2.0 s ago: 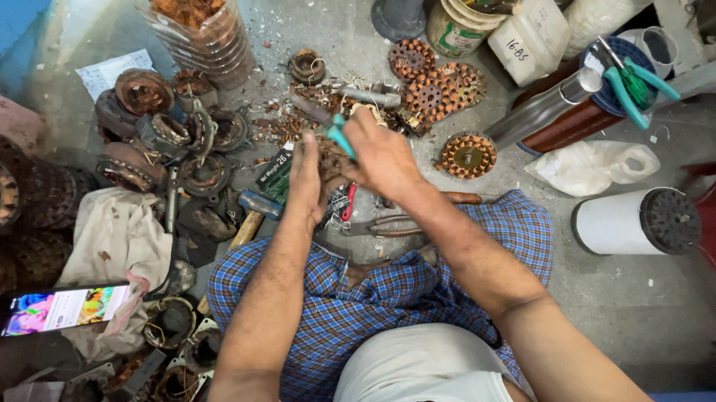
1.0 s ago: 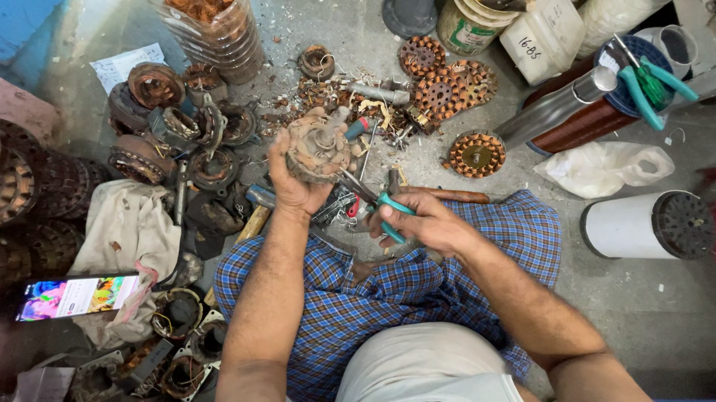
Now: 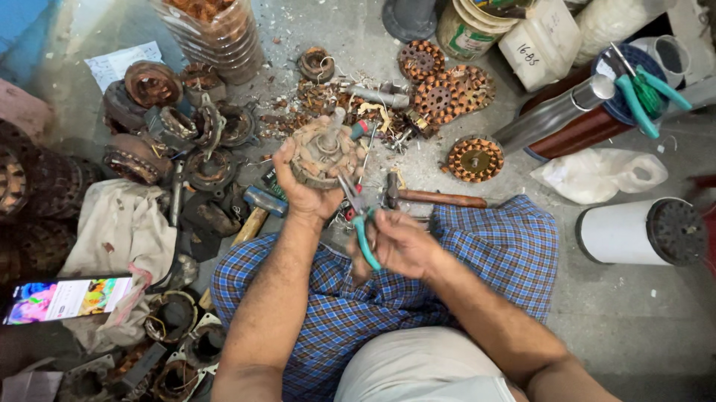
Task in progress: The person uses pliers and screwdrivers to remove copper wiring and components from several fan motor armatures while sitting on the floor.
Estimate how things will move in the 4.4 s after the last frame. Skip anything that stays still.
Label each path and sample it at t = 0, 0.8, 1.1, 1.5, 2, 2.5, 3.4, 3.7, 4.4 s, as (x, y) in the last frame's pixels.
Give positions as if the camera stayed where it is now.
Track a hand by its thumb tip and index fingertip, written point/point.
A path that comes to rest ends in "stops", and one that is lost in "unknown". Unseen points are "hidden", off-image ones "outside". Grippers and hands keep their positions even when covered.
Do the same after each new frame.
fan motor armature with shaft: (323, 154) (315, 150) (314, 150) (316, 148) (322, 149) (327, 151) (278, 130) (267, 132) (283, 137)
teal-handled needle-nose pliers: (360, 214) (371, 184) (367, 187) (368, 175) (364, 187) (371, 187) outside (302, 59) (336, 158)
tuft of copper wire: hidden hidden hidden (345, 157) (347, 156) (362, 146) (196, 8) hidden hidden
left hand: (286, 138)/(328, 117) (294, 144)/(302, 117) (289, 144)/(300, 117) (309, 148)/(297, 119) (292, 132)/(328, 121) (296, 137)/(329, 133) (244, 113)/(279, 120) (234, 122)/(255, 109) (258, 117)/(274, 109)
right hand: (384, 214)/(373, 240) (365, 203)/(381, 188) (362, 198)/(364, 208) (361, 187)/(379, 178) (383, 178)/(382, 208) (385, 184)/(368, 201) (255, 22)/(258, 23) (305, 77)/(310, 66) (349, 178)/(357, 160)

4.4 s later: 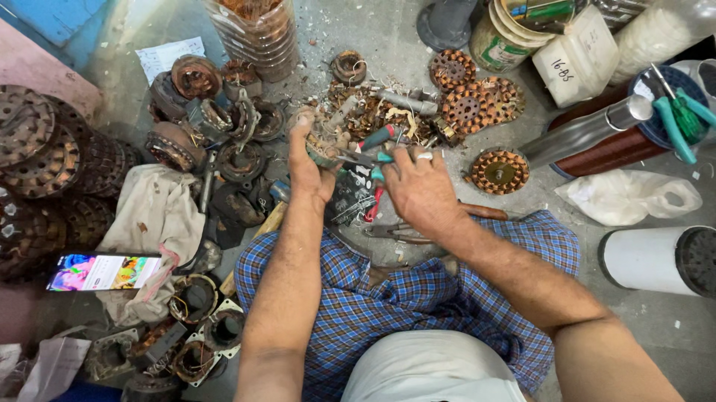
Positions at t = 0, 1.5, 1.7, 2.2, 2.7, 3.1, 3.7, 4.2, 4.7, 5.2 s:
fan motor armature with shaft: (324, 140) (335, 139) (338, 137) (325, 144) (274, 131) (285, 132) (284, 125) (301, 133) (300, 135) (294, 138)
teal-handled needle-nose pliers: (374, 163) (382, 172) (382, 173) (394, 177) (407, 194) outside (343, 26) (360, 145) (354, 163) (349, 168)
tuft of copper wire: hidden (363, 130) (373, 127) (369, 146) (387, 165) outside hidden hidden hidden hidden
left hand: (304, 118)/(317, 112) (307, 118)/(348, 103) (302, 119)/(348, 106) (295, 126)/(309, 112) (236, 124)/(260, 115) (240, 118)/(278, 114) (241, 111)/(271, 101) (265, 115)/(291, 105) (282, 117)/(285, 112) (289, 120)/(278, 114)
right hand: (385, 183)/(393, 166) (393, 167)/(391, 198) (400, 178)/(384, 199) (394, 178)/(396, 201) (406, 210)/(409, 201) outside (364, 57)/(353, 36) (388, 165)/(375, 146) (359, 183)/(375, 170) (350, 185)/(367, 182)

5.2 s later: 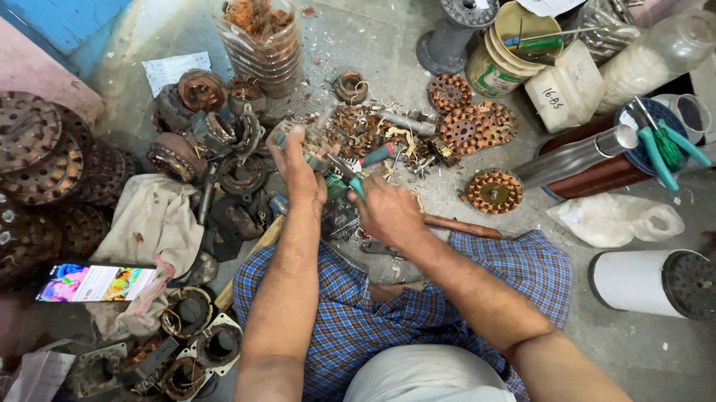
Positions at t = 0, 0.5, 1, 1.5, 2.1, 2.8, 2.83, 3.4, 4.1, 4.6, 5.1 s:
fan motor armature with shaft: (300, 147) (311, 144) (329, 143) (309, 142) (260, 140) (275, 131) (274, 129) (294, 143) (303, 146) (301, 146) (307, 150)
teal-handled needle-nose pliers: (351, 179) (356, 171) (377, 183) (371, 185) (417, 234) (288, 11) (287, 10) (352, 152) (354, 174) (357, 171) (364, 173)
tuft of copper wire: hidden (333, 149) (355, 163) (336, 171) (385, 217) (263, 13) (262, 14) hidden hidden hidden hidden
left hand: (298, 130)/(285, 124) (298, 131)/(287, 128) (299, 127)/(324, 102) (270, 123)/(311, 111) (212, 134)/(259, 119) (236, 115)/(249, 117) (235, 115)/(249, 116) (257, 122)/(281, 113) (293, 129)/(271, 137) (305, 134)/(271, 131) (321, 147)/(291, 130)
right hand: (352, 196)/(368, 193) (355, 186)/(367, 182) (395, 179)/(387, 201) (389, 190)/(383, 213) (411, 248)/(417, 256) (303, 38)/(300, 22) (306, 35)/(303, 21) (384, 171)/(367, 155) (354, 193)/(369, 186) (355, 189)/(369, 183) (365, 184)/(375, 182)

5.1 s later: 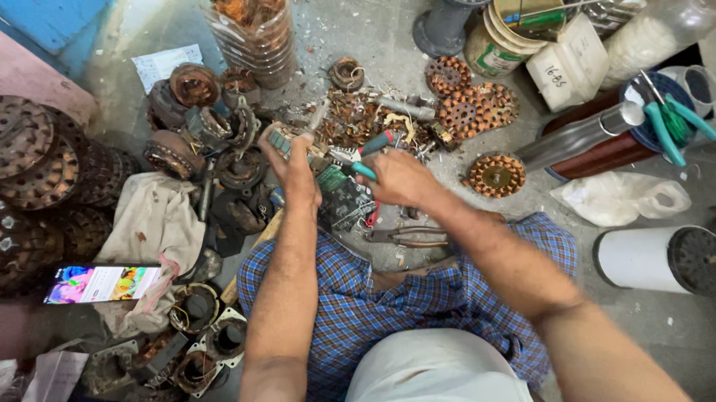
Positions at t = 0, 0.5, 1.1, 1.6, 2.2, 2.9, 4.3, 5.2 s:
fan motor armature with shaft: (295, 145) (343, 148) (304, 144) (288, 124) (304, 138) (303, 136) (337, 142) (278, 129)
teal-handled needle-nose pliers: (355, 165) (378, 195) (347, 71) (286, 4) (362, 146) (357, 163) (390, 188) outside
tuft of copper wire: (322, 153) (369, 161) (309, 44) (250, 10) hidden hidden hidden hidden
tuft of copper wire: hidden hidden hidden hidden hidden (312, 136) (365, 155) outside
left hand: (309, 141)/(279, 125) (324, 138)/(347, 112) (268, 124)/(297, 120) (258, 106)/(277, 110) (271, 119)/(293, 107) (275, 120)/(293, 106) (300, 119)/(349, 114) (238, 112)/(248, 112)
right hand: (356, 176)/(366, 173) (384, 206)/(374, 226) (353, 95)/(351, 89) (299, 21)/(300, 15) (391, 161)/(379, 146) (360, 183)/(367, 186) (410, 186)/(399, 228) (307, 9)/outside

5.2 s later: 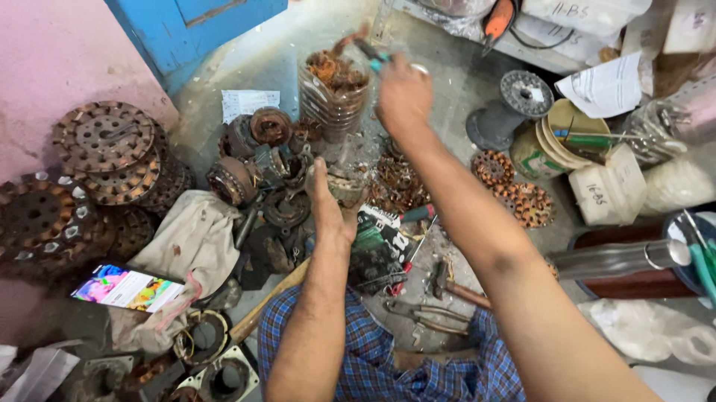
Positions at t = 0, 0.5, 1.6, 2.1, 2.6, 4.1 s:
fan motor armature with shaft: (342, 184) (344, 179) (355, 196) (357, 190) (358, 191) (401, 203)
teal-handled needle-nose pliers: (376, 58) (403, 111) (394, 229) (402, 232) (405, 222) (419, 255)
tuft of copper wire: hidden hidden hidden (375, 183) (366, 189) (418, 223)
left hand: (315, 163)/(317, 162) (310, 162)/(333, 158) (357, 182)/(344, 170) (341, 174)/(356, 166) (337, 176)/(361, 171) (384, 180)/(418, 173)
right hand: (393, 89)/(388, 74) (417, 133)/(408, 117) (393, 251)/(413, 248) (398, 241)/(398, 257) (409, 246)/(418, 232) (433, 262)/(432, 288)

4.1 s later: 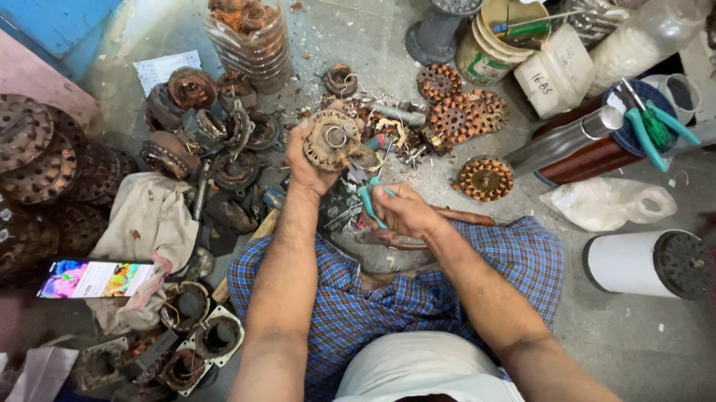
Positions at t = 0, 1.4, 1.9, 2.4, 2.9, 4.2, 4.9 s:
fan motor armature with shaft: (330, 140) (286, 128) (293, 129) (322, 155) (299, 154) (336, 161) (339, 161)
teal-handled needle-nose pliers: (366, 189) (287, 24) (356, 100) (432, 188) stops
black and green plastic packet: (339, 201) (339, 201) (339, 201) (339, 201) (339, 201) (350, 206) (358, 191)
tuft of copper wire: (355, 156) (254, 23) hidden hidden hidden hidden hidden
left hand: (304, 119)/(342, 105) (248, 121)/(286, 98) (253, 116)/(288, 104) (292, 130)/(307, 125) (281, 135)/(285, 129) (307, 138)/(326, 135) (326, 141)/(328, 145)
right hand: (376, 191)/(382, 217) (297, 44)/(299, 24) (376, 119)/(367, 104) (420, 209)/(428, 190) (362, 217)/(364, 190) (357, 185)/(349, 167) (373, 186)/(371, 168)

